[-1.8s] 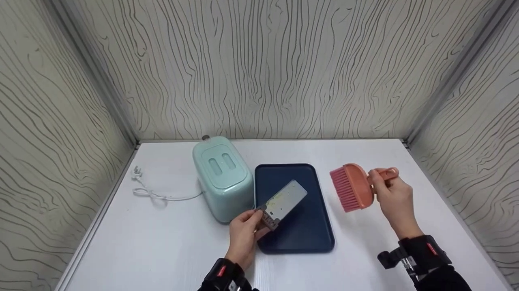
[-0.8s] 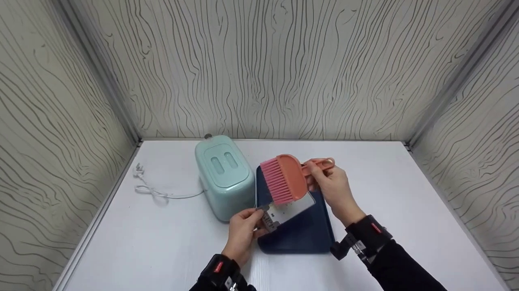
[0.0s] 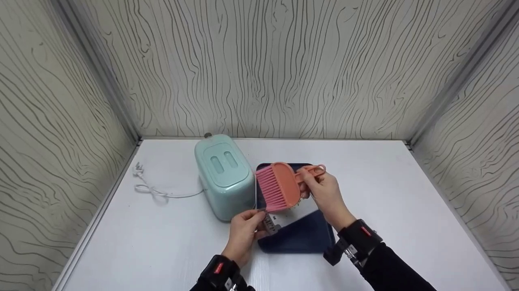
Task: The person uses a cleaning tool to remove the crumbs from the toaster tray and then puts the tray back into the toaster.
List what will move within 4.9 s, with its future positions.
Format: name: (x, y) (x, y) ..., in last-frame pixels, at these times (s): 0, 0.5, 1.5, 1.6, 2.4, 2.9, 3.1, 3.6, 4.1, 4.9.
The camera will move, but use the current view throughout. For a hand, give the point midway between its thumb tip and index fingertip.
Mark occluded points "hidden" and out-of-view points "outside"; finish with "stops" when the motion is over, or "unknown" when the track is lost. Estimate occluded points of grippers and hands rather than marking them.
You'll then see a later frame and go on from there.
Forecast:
orange brush with pink bristles: (285, 184) (294, 184) (320, 179) (321, 179) (326, 177) (324, 172) (313, 174) (287, 186) (286, 192) (297, 192)
right hand: (305, 180) (312, 180) (337, 176) (337, 176) (344, 175) (343, 171) (333, 173) (309, 182) (306, 187) (316, 186)

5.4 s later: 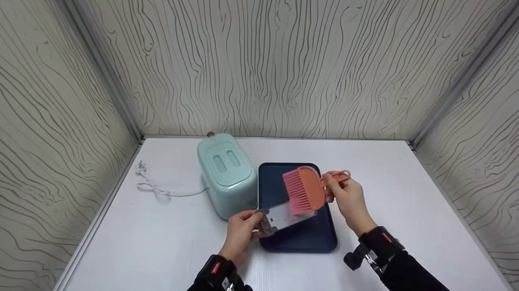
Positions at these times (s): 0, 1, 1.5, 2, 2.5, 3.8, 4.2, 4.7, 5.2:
metal toaster crumb tray: (287, 217) (285, 213) (285, 213) (286, 214) (286, 216) (268, 222) (272, 218) (281, 215) (282, 214)
orange brush with pink bristles: (311, 188) (326, 184) (331, 182) (321, 177) (304, 186) (295, 203) (304, 201) (315, 199) (322, 197)
right hand: (329, 183) (344, 180) (348, 178) (341, 175) (325, 181) (314, 193) (322, 193) (333, 191) (339, 190)

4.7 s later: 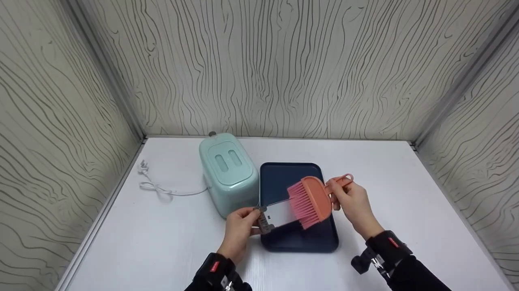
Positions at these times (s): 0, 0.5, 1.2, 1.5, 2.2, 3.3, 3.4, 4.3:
orange brush with pink bristles: (316, 199) (323, 197) (327, 195) (330, 191) (324, 184) (326, 201) stops
right hand: (334, 191) (340, 190) (344, 190) (347, 186) (344, 184) (347, 195) stops

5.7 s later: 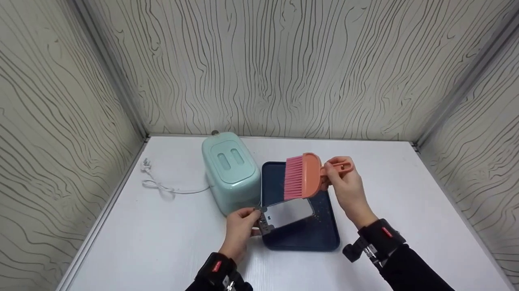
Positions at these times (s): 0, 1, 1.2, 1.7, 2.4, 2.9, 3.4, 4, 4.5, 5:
orange brush with pink bristles: (311, 175) (290, 189) (292, 188) (306, 187) (321, 186) (324, 186) (327, 185) (324, 179) (312, 179) (294, 190)
right hand: (333, 171) (308, 182) (310, 182) (324, 180) (334, 182) (337, 182) (342, 181) (342, 175) (334, 173) (315, 182)

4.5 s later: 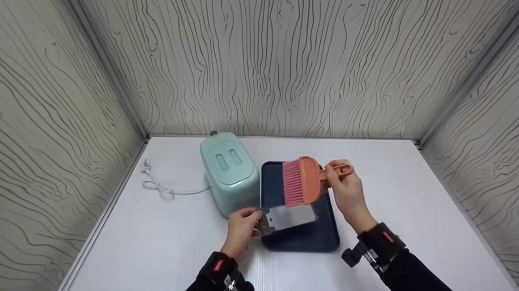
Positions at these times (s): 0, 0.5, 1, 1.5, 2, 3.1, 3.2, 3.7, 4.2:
metal toaster crumb tray: (289, 217) (290, 221) (299, 221) (277, 219) (285, 218) stops
orange brush with pink bristles: (310, 179) (292, 190) (291, 197) (303, 196) (317, 194) (326, 193) (327, 193) (331, 190) (318, 186)
right hand: (332, 174) (313, 183) (310, 188) (321, 187) (335, 185) (342, 185) (343, 185) (347, 183) (339, 179)

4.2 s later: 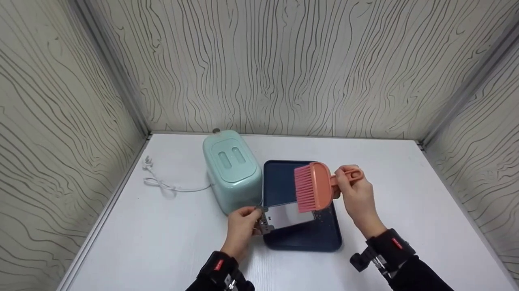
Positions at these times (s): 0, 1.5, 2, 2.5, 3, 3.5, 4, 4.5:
metal toaster crumb tray: (288, 216) (273, 218) (285, 215) stops
orange brush with pink bristles: (321, 185) (303, 203) (318, 201) (327, 199) (329, 199) (334, 196) (334, 190) (324, 189)
right hand: (342, 178) (321, 193) (335, 192) (344, 190) (346, 191) (351, 189) (355, 185) (347, 190)

